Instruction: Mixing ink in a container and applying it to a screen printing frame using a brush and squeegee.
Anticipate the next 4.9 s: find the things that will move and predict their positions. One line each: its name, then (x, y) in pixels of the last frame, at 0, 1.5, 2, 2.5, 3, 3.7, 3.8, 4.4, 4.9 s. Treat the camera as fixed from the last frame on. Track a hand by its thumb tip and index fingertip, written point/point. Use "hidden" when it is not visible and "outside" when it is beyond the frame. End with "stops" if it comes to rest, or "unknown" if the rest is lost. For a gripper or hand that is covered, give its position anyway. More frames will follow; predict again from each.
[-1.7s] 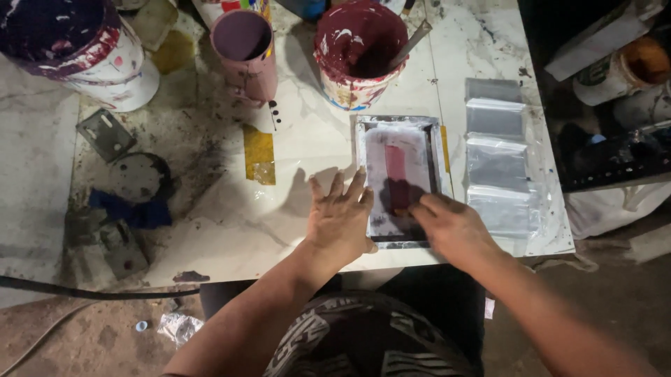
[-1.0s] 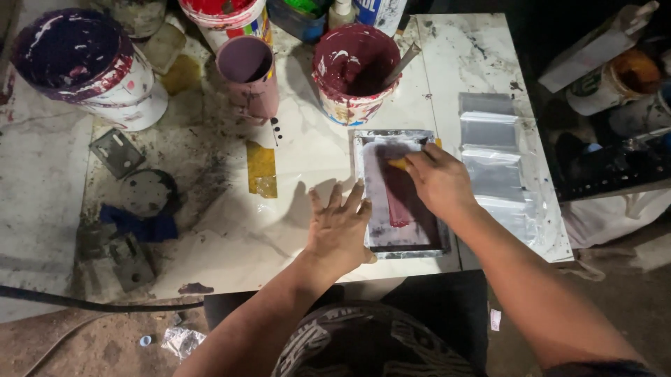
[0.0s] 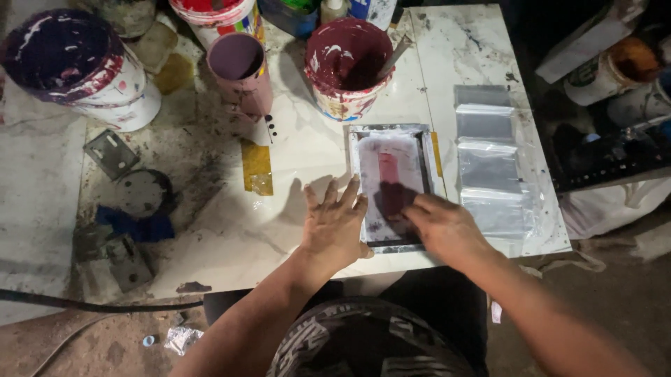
small screen printing frame: (394, 188) (394, 189) (396, 188) (398, 187) (396, 187) (395, 189) (394, 188) (451, 172) (349, 200)
small yellow squeegee: (397, 216) (400, 233) (401, 234) (401, 234) (401, 234) (401, 234) (401, 234) (456, 230) (360, 249)
left hand: (369, 256)/(363, 202) (368, 254)/(363, 203) (362, 201)/(349, 184) (357, 199)/(345, 198) (317, 194)/(318, 192) (317, 198)/(310, 182) (322, 199)/(312, 179) (314, 193)/(306, 179) (293, 227)/(295, 227)
right hand: (411, 222)/(408, 217) (409, 246)/(414, 250) (460, 248)/(460, 234) (445, 216)/(447, 210) (429, 219)/(445, 210) (431, 224)/(444, 223) (432, 223)/(446, 223) (497, 218)/(506, 213) (393, 234)/(404, 231)

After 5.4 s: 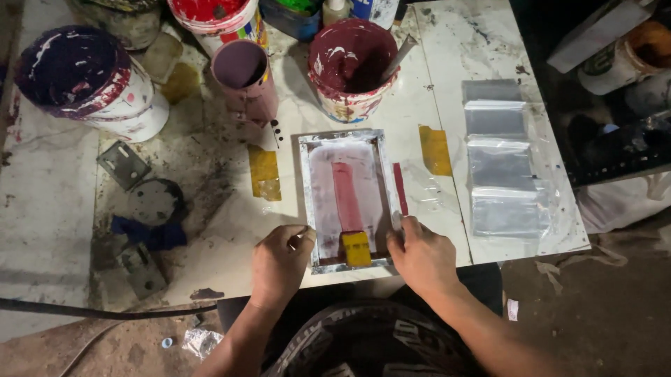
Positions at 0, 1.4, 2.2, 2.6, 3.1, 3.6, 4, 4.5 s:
left hand: (310, 231)/(306, 229) (315, 234)/(313, 235) (311, 232)/(313, 227) (302, 233)/(313, 224) (292, 244)/(304, 237) (306, 258)/(318, 248) stops

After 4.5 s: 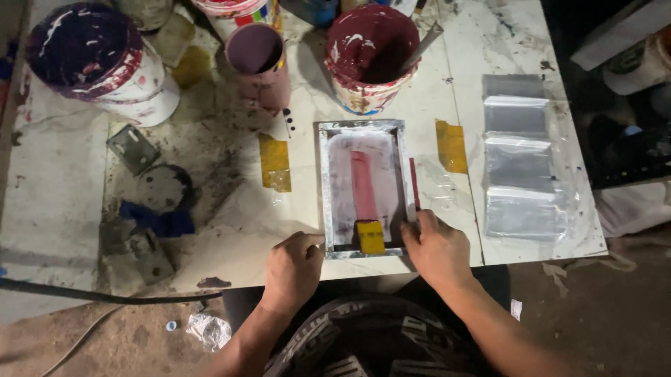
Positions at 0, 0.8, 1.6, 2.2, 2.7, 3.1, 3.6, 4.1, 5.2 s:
left hand: (311, 250)/(323, 242) (312, 248)/(321, 245) (305, 230)/(307, 215) (313, 230)/(316, 215) (306, 231)/(313, 211) (297, 230)/(302, 211) (305, 228)/(309, 209) (307, 229)/(310, 206) (312, 228)/(317, 203)
right hand: (402, 227)/(417, 223) (403, 226)/(418, 223) (466, 221)/(473, 224) (458, 231)/(443, 230) (449, 251)/(456, 224) (582, 258)/(609, 259) (572, 250)/(580, 255) (605, 251)/(613, 249) (376, 265)/(380, 240)

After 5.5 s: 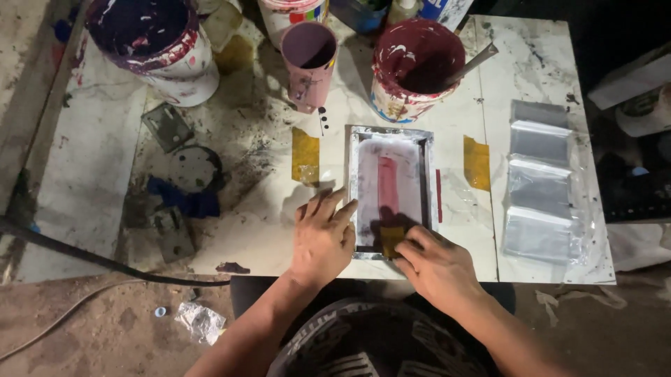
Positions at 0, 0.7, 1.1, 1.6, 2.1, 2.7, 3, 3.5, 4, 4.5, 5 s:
small yellow squeegee: (392, 240) (390, 231) (391, 221) (393, 216) (393, 154) (386, 181) (388, 207) (389, 190) (387, 174) (393, 214) (386, 152)
left hand: (344, 225)/(357, 203) (355, 224)/(363, 204) (358, 224)/(361, 199) (359, 229)/(358, 199) (356, 233)/(359, 199) (351, 242)/(358, 199) stops
right hand: (397, 261)/(400, 251) (399, 246)/(400, 244) (402, 219)/(402, 216) (405, 212)/(396, 204) (401, 159)/(403, 149) (396, 190)/(392, 187) (403, 209)/(397, 205) (396, 186)/(390, 177) (398, 182)/(394, 177) (406, 216)/(402, 210) (393, 157)/(391, 151)

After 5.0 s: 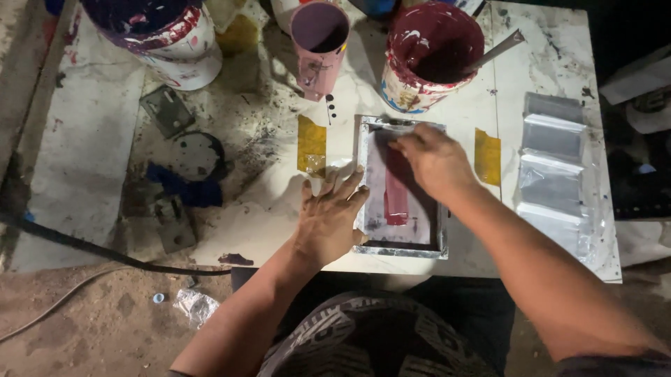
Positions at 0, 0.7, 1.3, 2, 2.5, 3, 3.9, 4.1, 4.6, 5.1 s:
small yellow squeegee: (396, 145) (398, 214) (399, 144) (406, 221) (399, 220) (404, 152) (398, 201) (405, 147) (401, 201) (398, 218)
right hand: (403, 150)/(402, 143) (411, 210)/(404, 204) (407, 147)/(407, 142) (421, 220)/(415, 215) (408, 216)/(402, 206) (413, 150)/(413, 141) (413, 204)/(407, 198) (411, 152)/(413, 144) (409, 219)/(405, 216) (411, 213)/(408, 207)

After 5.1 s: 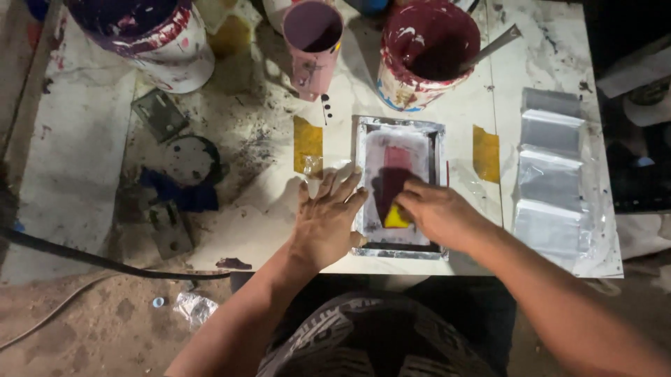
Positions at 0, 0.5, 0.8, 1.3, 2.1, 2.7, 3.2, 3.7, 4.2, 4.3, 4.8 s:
small yellow squeegee: (396, 217) (398, 144) (398, 149) (397, 222) (399, 206) (398, 147) (398, 212) (402, 155) (399, 209) (399, 222) (433, 189)
right hand: (410, 212)/(406, 206) (405, 140)/(406, 131) (401, 158)/(402, 155) (409, 224)/(404, 219) (410, 225)/(405, 221) (404, 147)/(407, 144) (410, 228)/(405, 220) (408, 161)/(408, 154) (407, 226)/(404, 219) (407, 236)/(404, 229) (446, 192)/(443, 190)

